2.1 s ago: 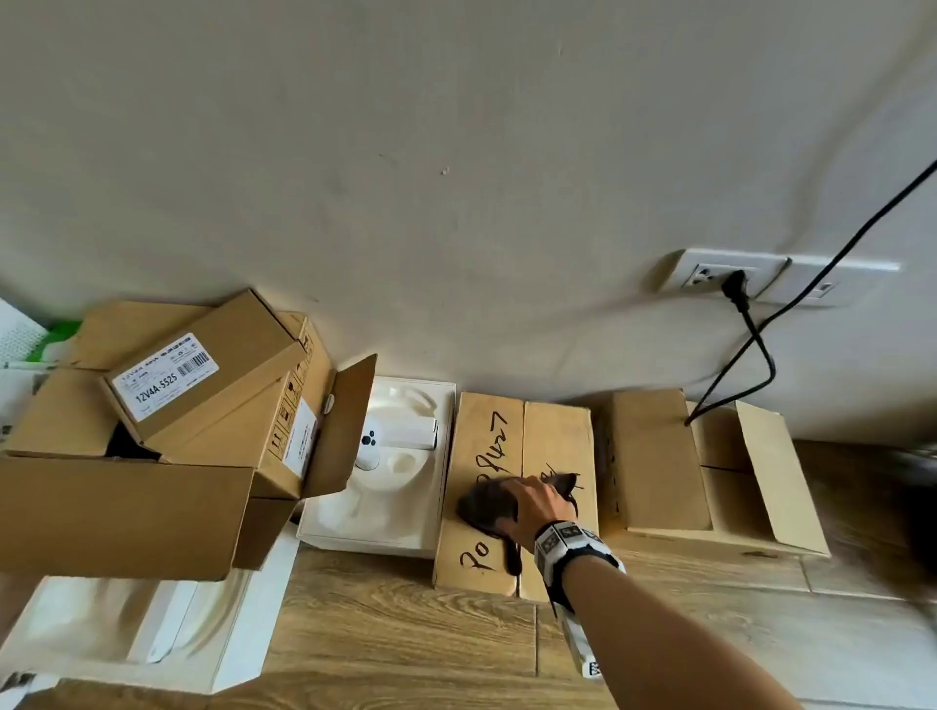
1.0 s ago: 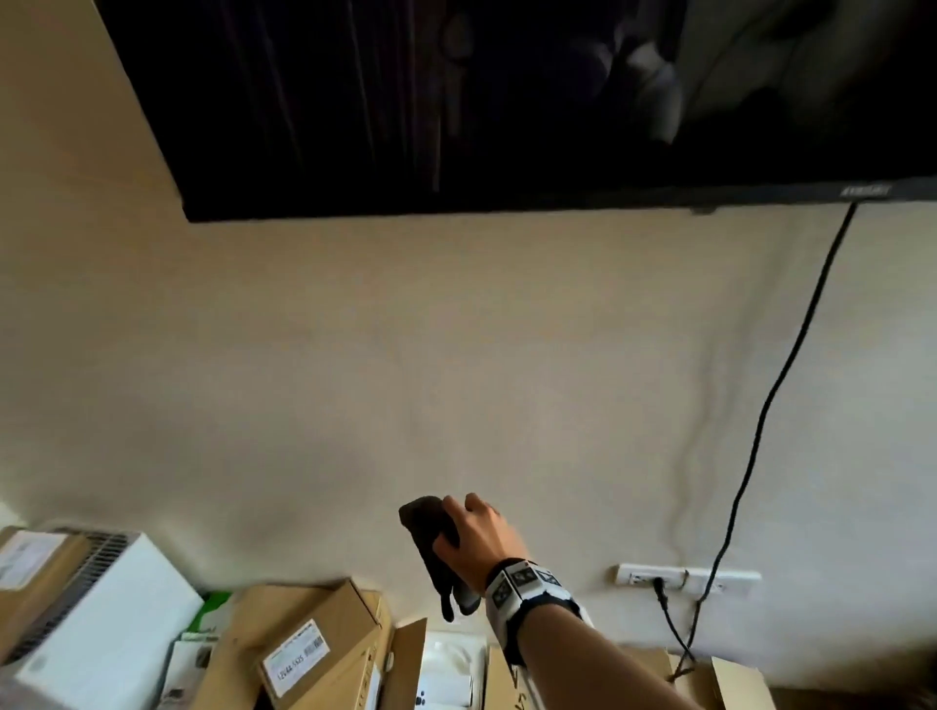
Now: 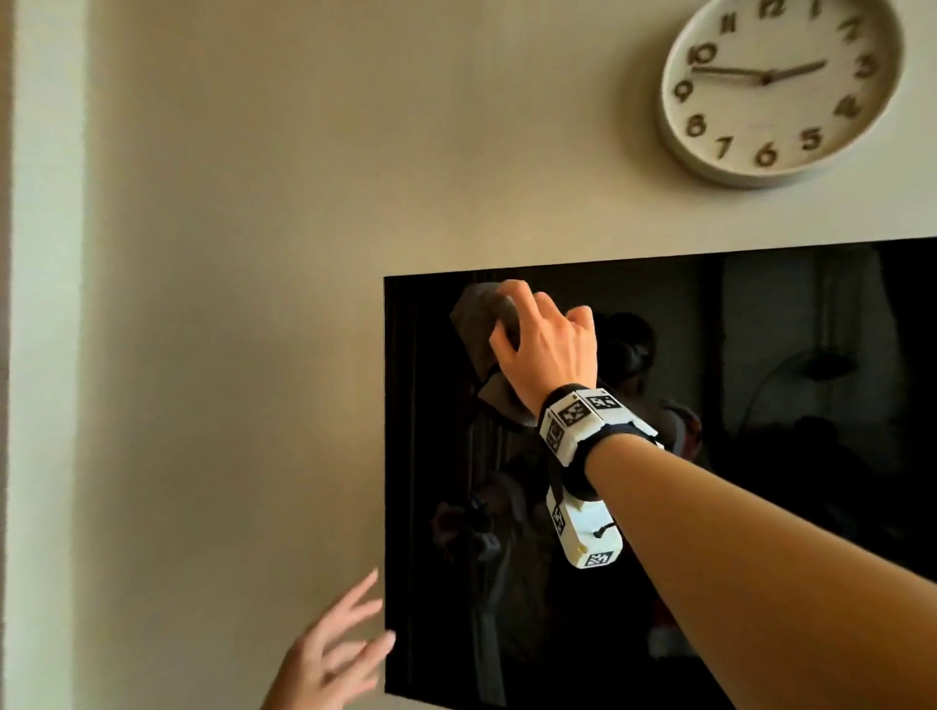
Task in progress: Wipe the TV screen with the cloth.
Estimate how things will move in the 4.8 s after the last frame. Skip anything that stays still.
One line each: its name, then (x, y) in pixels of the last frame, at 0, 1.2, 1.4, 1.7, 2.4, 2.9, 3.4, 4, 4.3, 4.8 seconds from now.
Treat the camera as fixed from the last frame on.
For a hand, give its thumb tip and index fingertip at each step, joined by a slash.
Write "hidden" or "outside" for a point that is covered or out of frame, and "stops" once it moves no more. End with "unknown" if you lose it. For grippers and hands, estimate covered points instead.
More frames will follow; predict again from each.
dark gray cloth: hidden (411, 334) (424, 317) (424, 331) (422, 396) (433, 464) (443, 488) (434, 552) (449, 611) (486, 641)

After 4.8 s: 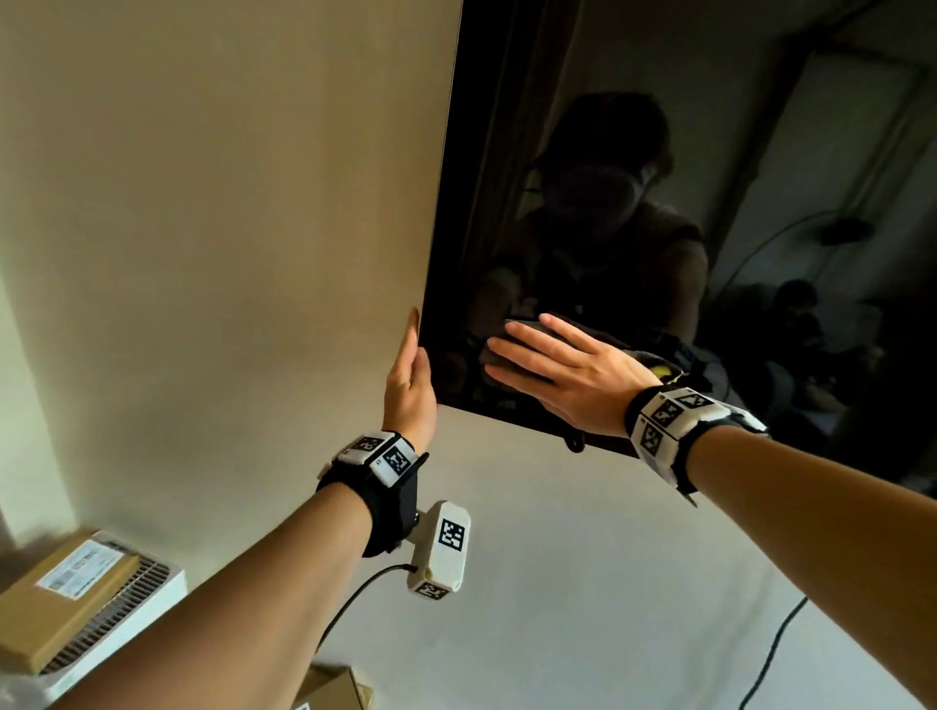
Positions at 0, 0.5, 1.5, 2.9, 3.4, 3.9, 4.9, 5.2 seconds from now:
dark gray cloth: (542, 359) (594, 387) (687, 407) outside outside outside outside outside
left hand: (421, 345)/(412, 303) (432, 357)/(380, 352) (590, 434)/(534, 432) (779, 493)/(715, 495) (923, 526)/(862, 504) outside/(896, 513) outside outside
right hand: (545, 387)/(497, 354) (589, 412)/(542, 379) (689, 440)/(643, 405) outside/(935, 457) outside outside outside outside

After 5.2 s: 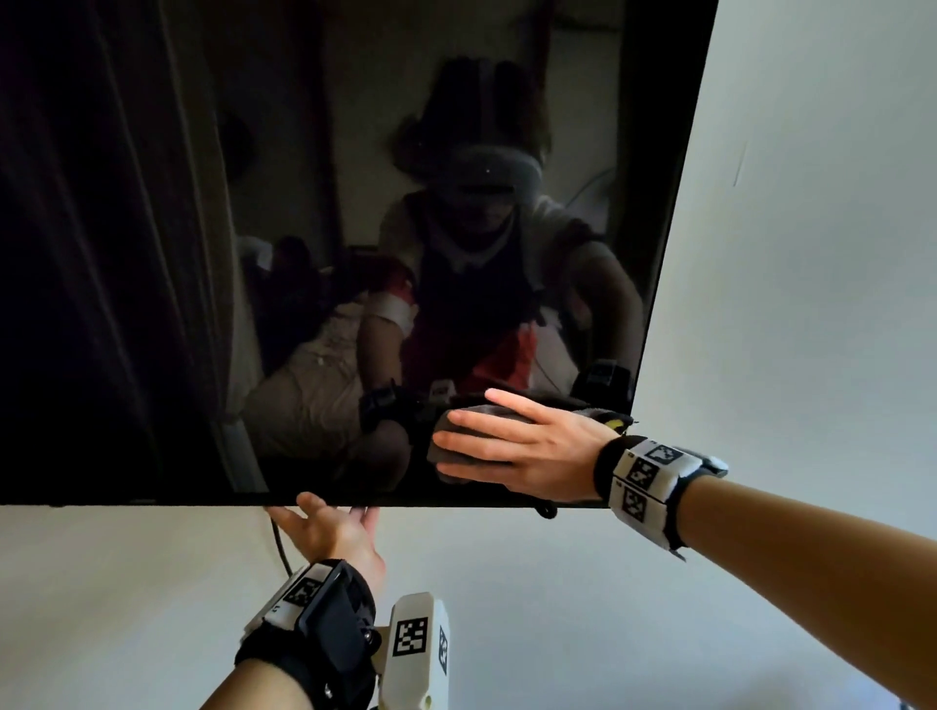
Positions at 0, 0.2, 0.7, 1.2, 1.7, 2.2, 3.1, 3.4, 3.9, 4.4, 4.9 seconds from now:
dark gray cloth: (495, 442) (496, 399) (506, 353) (522, 246) (511, 236) outside outside outside outside outside outside
left hand: (303, 494)/(273, 492) (307, 496)/(271, 490) (351, 491)/(327, 480) (374, 496)/(326, 474) (483, 437)/(426, 344) (505, 431)/(444, 313) (538, 304)/(477, 159) (537, 306)/(477, 159) (538, 307)/(479, 158) (542, 160)/outside (542, 135)/outside
right hand: (497, 449)/(443, 434) (494, 426)/(446, 405) (504, 367)/(457, 344) (515, 285)/(476, 242) (504, 272)/(465, 227) (569, 45)/outside outside outside outside outside outside

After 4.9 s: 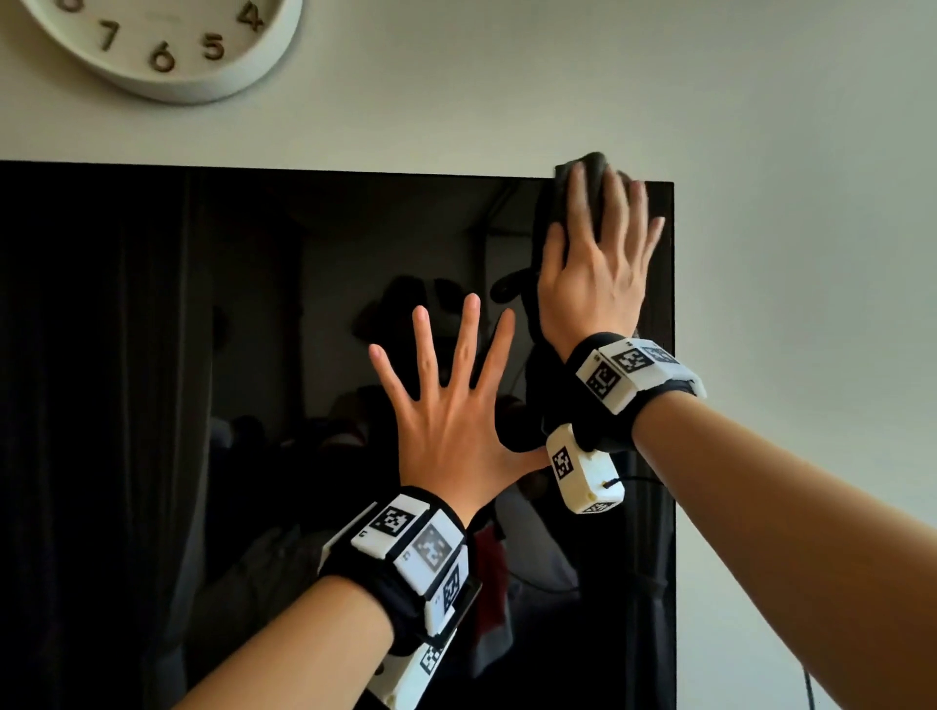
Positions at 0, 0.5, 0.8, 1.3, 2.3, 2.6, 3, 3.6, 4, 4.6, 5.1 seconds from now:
dark gray cloth: (589, 208) (520, 203) (519, 198) (395, 196) (297, 202) (185, 194) (178, 195) outside outside outside outside
left hand: (577, 438)/(498, 316) (485, 453)/(425, 311) (477, 452)/(421, 311) (297, 445)/(252, 291) (115, 438)/(56, 282) (114, 436)/(60, 283) outside outside outside outside outside
right hand: (565, 224)/(587, 167) (501, 222)/(518, 163) (489, 218)/(512, 158) (370, 210)/(389, 149) (259, 207)/(297, 151) (147, 209)/(166, 144) (130, 200)/(163, 144) outside outside outside outside

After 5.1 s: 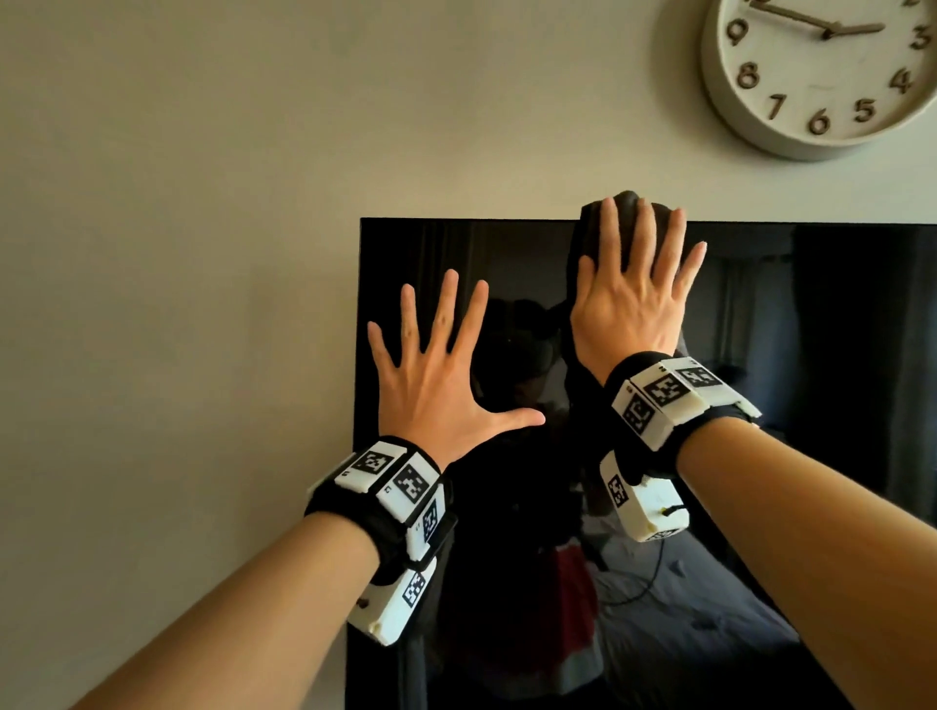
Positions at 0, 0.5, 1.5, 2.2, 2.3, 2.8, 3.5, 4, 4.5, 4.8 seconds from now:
dark gray cloth: (627, 243) (552, 246) (548, 293) (612, 320) (592, 339) (732, 313) (838, 310) (868, 365) outside outside
left hand: (545, 415)/(475, 283) (512, 422)/(444, 292) (514, 464)/(441, 325) (600, 486)/(510, 336) (605, 485)/(509, 340) (620, 489)/(521, 346) (768, 499)/(665, 355) (877, 522)/(756, 369) (874, 522)/(771, 375) outside/(912, 348)
right hand: (584, 261)/(610, 205) (514, 273)/(531, 214) (513, 327)/(511, 266) (573, 358)/(572, 301) (565, 383)/(551, 326) (688, 342)/(696, 283) (793, 340)/(801, 280) (835, 398)/(829, 341) (913, 383)/(912, 323) outside

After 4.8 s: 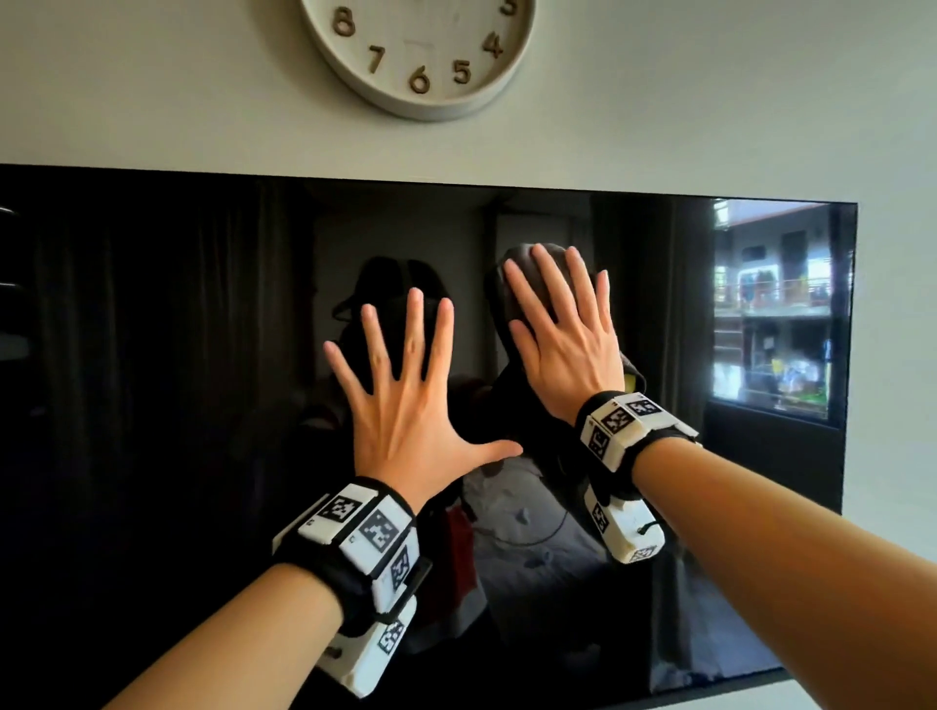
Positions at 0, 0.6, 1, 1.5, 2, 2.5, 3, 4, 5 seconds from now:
dark gray cloth: (546, 291) (643, 293) (678, 311) (730, 364) (752, 376) (785, 373) (743, 440) (766, 449) (667, 377)
left hand: (526, 444)/(442, 306) (576, 433)/(496, 296) (661, 449)/(597, 315) (654, 450)/(595, 318) (686, 511)/(640, 380) (693, 522)/(648, 396) (694, 524)/(651, 397) (678, 576)/(640, 446) (558, 551)/(506, 418)
right hand: (524, 317)/(525, 262) (611, 324)/(608, 276) (651, 340)/(648, 292) (703, 387)/(704, 340) (724, 389)/(738, 346) (753, 391)/(771, 350) (717, 460)/(719, 417) (729, 471)/(744, 428) (644, 392)/(653, 347)

